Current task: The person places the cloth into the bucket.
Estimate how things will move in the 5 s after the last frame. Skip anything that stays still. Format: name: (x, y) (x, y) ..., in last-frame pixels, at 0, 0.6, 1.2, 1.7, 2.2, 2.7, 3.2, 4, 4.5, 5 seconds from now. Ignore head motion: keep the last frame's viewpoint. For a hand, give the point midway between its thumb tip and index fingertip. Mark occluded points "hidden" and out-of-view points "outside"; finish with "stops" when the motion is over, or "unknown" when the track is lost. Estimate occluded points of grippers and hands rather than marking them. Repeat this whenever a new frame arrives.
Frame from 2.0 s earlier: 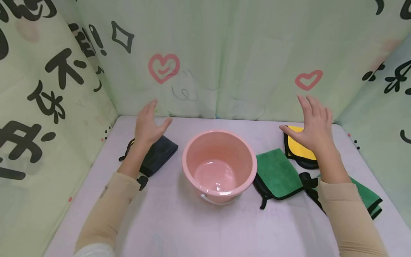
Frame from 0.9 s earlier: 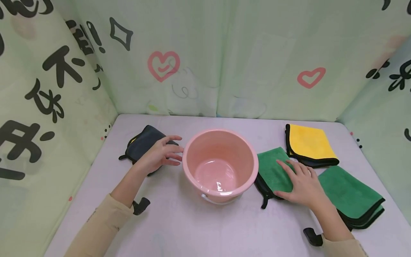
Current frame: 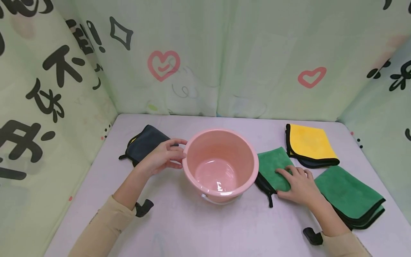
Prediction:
green cloth with black trim: (275, 171) (274, 167) (275, 161) (281, 139) (267, 125) (236, 137) (216, 152) (211, 163) (211, 166) (211, 169)
right hand: (281, 179) (280, 175) (286, 165) (295, 145) (280, 132) (253, 142) (233, 158) (219, 165) (218, 167) (219, 174)

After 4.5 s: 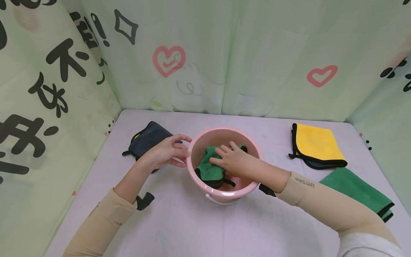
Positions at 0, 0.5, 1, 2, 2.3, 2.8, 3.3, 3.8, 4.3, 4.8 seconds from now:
green cloth with black trim: (356, 192) (356, 192) (356, 192) (356, 192) (356, 192) (356, 192) (356, 192) (347, 194) (347, 192) (350, 189)
right hand: (222, 167) (223, 173) (225, 171) (326, 147) (351, 165) (362, 191) (359, 200) (353, 203) (352, 201) (357, 199)

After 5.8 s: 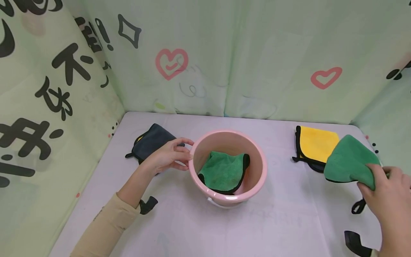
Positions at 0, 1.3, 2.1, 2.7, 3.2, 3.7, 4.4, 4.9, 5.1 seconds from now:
green cloth with black trim: (352, 162) (230, 152) (216, 168) (216, 170) (218, 171) (224, 169) stops
right hand: (368, 173) (248, 156) (227, 169) (229, 172) (230, 171) (277, 137) (320, 143) (325, 149) (324, 151)

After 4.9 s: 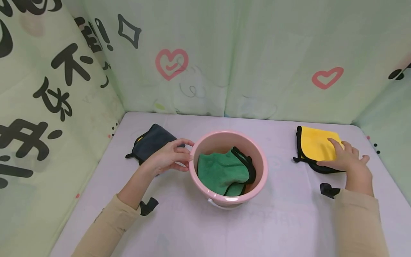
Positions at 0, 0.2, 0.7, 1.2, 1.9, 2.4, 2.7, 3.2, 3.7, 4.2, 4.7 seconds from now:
yellow cloth with black trim: (319, 147) (319, 147) (320, 146) (319, 146) (318, 143) (315, 139) (310, 126) (291, 111) (259, 120) (232, 146) (223, 159)
right hand: (326, 150) (325, 152) (323, 154) (321, 154) (324, 152) (326, 145) (322, 133) (307, 120) (281, 131) (255, 154) (243, 163)

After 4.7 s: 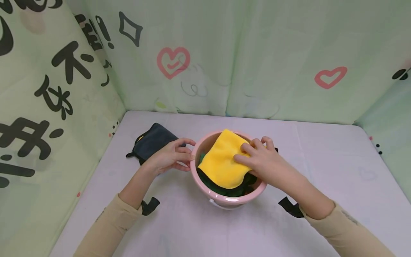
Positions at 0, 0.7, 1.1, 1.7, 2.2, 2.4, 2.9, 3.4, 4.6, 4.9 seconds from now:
yellow cloth with black trim: (225, 160) (219, 166) (219, 167) (220, 168) stops
left hand: (202, 150) (202, 150) (201, 150) (202, 150) (201, 151) (202, 150) (202, 150) (202, 150) (185, 141) (178, 147)
right hand: (245, 163) (229, 170) (228, 169) (231, 171) (240, 159) (262, 137) (279, 137) (271, 151) (269, 154) (269, 154)

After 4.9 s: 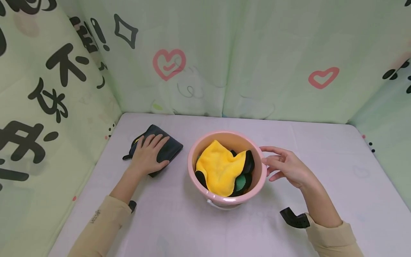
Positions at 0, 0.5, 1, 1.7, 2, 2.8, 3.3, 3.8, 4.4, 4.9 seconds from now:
dark gray cloth: (155, 148) (155, 148) (157, 147) (156, 143) (156, 142) (157, 138) (161, 127) (187, 122) (215, 145) (227, 156)
left hand: (175, 148) (170, 154) (171, 156) (171, 152) (171, 152) (168, 145) (173, 131) (195, 134) (220, 152) (234, 164)

